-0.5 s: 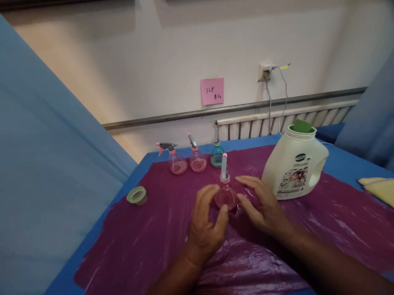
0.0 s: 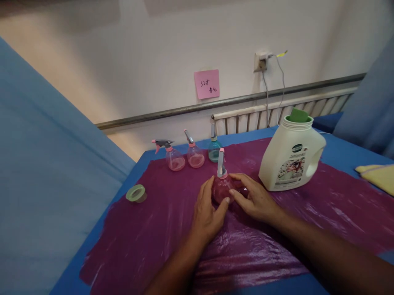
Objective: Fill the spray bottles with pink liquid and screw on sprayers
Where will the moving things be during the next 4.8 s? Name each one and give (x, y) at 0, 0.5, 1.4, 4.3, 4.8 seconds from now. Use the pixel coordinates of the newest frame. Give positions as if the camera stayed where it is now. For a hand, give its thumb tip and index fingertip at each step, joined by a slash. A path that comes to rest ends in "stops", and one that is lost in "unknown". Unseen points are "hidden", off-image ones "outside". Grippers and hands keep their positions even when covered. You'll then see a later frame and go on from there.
clear pink spray bottle: (222, 188) (222, 189) (229, 198) (233, 192) (236, 193)
pink and gray sprayer head: (221, 163) (221, 164) (226, 175) (184, 251) (184, 251)
left hand: (225, 199)/(215, 178) (231, 200)/(215, 177) (241, 207)/(226, 181) (238, 203)/(221, 177) (242, 202)/(225, 178)
right hand: (232, 191)/(228, 178) (231, 190)/(229, 179) (226, 186)/(228, 176) (341, 140)/(350, 124) (296, 149)/(296, 151)

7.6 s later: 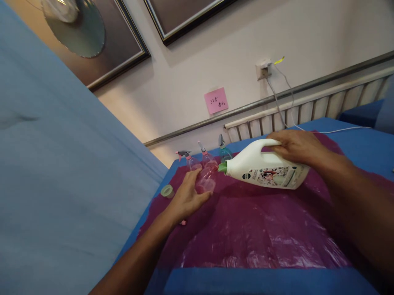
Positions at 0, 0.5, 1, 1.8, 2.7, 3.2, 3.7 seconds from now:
left hand: (210, 192)/(204, 169) (203, 195)/(206, 169) (198, 192)/(208, 168) (196, 191)/(209, 165) (196, 190)/(210, 163) (196, 189)/(212, 163) (196, 187)/(216, 164)
right hand: (270, 148)/(267, 147) (266, 150)/(263, 149) (266, 150)/(264, 151) (264, 152)/(264, 152) (264, 151)/(263, 151) (260, 152)/(261, 151) (260, 152)/(260, 151)

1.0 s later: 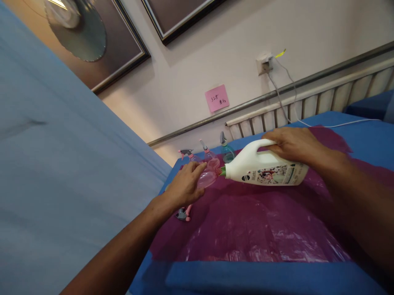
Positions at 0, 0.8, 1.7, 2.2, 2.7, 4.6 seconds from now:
clear pink spray bottle: (207, 177) (208, 176) (209, 174) (209, 173) (210, 173) (215, 168)
white jug with green spout: (267, 165) (266, 166) (266, 166) (267, 166) (266, 167) (275, 158)
left hand: (200, 189)/(210, 165) (199, 188)/(211, 163) (199, 187)/(212, 161) (198, 186)/(214, 160) (198, 184)/(217, 161) (221, 180)/(214, 158)
right hand: (267, 147)/(266, 147) (266, 148)/(266, 148) (265, 147)/(265, 148) (262, 148)/(263, 147) (262, 148)/(261, 148) (279, 141)/(280, 140)

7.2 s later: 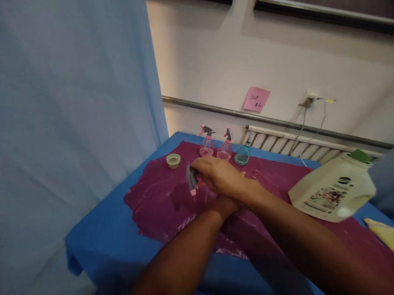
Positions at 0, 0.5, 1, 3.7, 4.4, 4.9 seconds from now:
clear pink spray bottle: hidden (252, 181) (253, 181) (252, 182) (254, 181) (266, 158)
pink and gray sprayer head: (193, 178) (280, 142) (266, 166) (263, 162) (263, 162) (281, 140)
right hand: (200, 176)/(193, 172) (273, 142)/(272, 140) (259, 170)/(257, 170) (248, 167)/(259, 168) (256, 171)/(255, 169) (273, 146)/(275, 147)

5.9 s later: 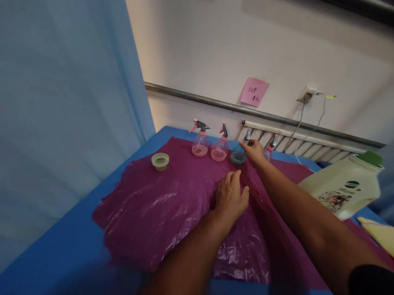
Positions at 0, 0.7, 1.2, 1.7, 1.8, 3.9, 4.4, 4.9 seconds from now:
clear teal spray bottle: (238, 154) (255, 180) (253, 185) (252, 186) (252, 187) (255, 192) (256, 191) (255, 187)
gray and pale green sprayer head: (247, 136) (265, 157) (266, 165) (262, 175) (260, 174) (262, 169) (168, 209) (171, 199)
left hand: (245, 188)/(240, 172) (257, 193)/(244, 166) (257, 196)/(248, 177) unknown
right hand: (239, 141)/(244, 142) (252, 164)/(255, 165) (254, 174)/(255, 173) (257, 175)/(256, 171) (257, 175)/(257, 170) (251, 176)/(252, 160) (178, 199)/(162, 201) (280, 175)/(278, 161)

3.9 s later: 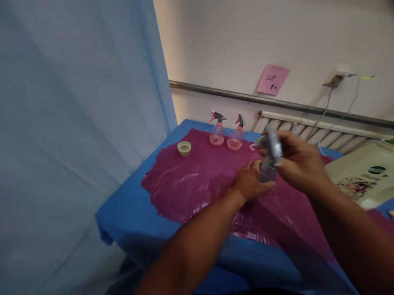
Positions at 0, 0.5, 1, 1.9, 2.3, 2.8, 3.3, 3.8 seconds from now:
white jug with green spout: (364, 176) (364, 176) (364, 176) (338, 168) (341, 168) (310, 165) (298, 166) hidden
clear teal spray bottle: (267, 172) (269, 172) (263, 169) (262, 165) (263, 167) (258, 164) (249, 149) (245, 154)
gray and pale green sprayer head: (272, 145) (192, 182) (194, 174) (194, 174) (194, 174) (194, 174) hidden hidden
left hand: (275, 184)/(265, 166) (272, 187)/(264, 162) (268, 180)/(265, 158) (269, 177)/(260, 155) (271, 179)/(260, 156) (268, 173)/(255, 153) (258, 161)/(246, 137) (245, 167)/(246, 142)
right hand: (261, 153)/(264, 139) (199, 175)/(187, 176) (291, 154)/(289, 142) (372, 173)/(359, 176) (383, 172)/(378, 167) (353, 162)/(346, 157) (328, 153)/(327, 154) unknown

